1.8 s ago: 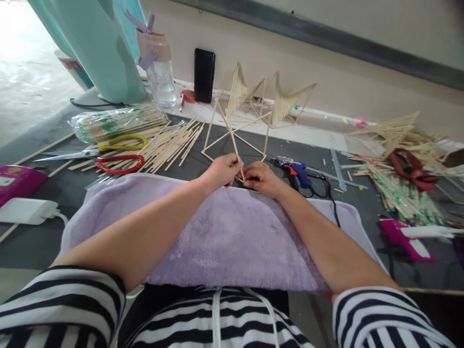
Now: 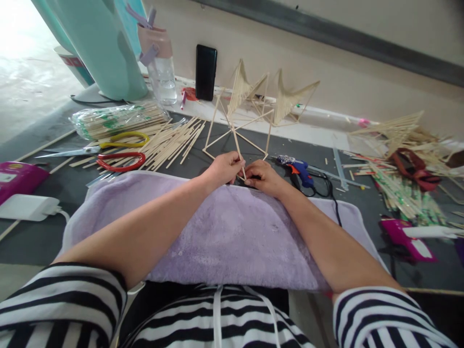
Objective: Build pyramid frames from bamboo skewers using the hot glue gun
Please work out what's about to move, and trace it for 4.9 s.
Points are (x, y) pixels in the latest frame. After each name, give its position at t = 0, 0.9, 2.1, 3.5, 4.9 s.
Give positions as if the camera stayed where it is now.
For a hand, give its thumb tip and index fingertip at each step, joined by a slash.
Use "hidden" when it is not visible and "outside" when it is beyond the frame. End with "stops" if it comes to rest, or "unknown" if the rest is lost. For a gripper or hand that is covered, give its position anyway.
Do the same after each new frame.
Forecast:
single bamboo skewer: (237, 145) (224, 133) (218, 135) stops
left hand: (244, 162)/(244, 167) (210, 147)/(215, 147) (218, 143)/(220, 148) (226, 146)/(223, 158) (228, 143)/(224, 157)
right hand: (242, 183)/(244, 182) (231, 172)/(234, 173) (225, 174)/(225, 174) (226, 175)/(225, 174) (242, 154)/(239, 155)

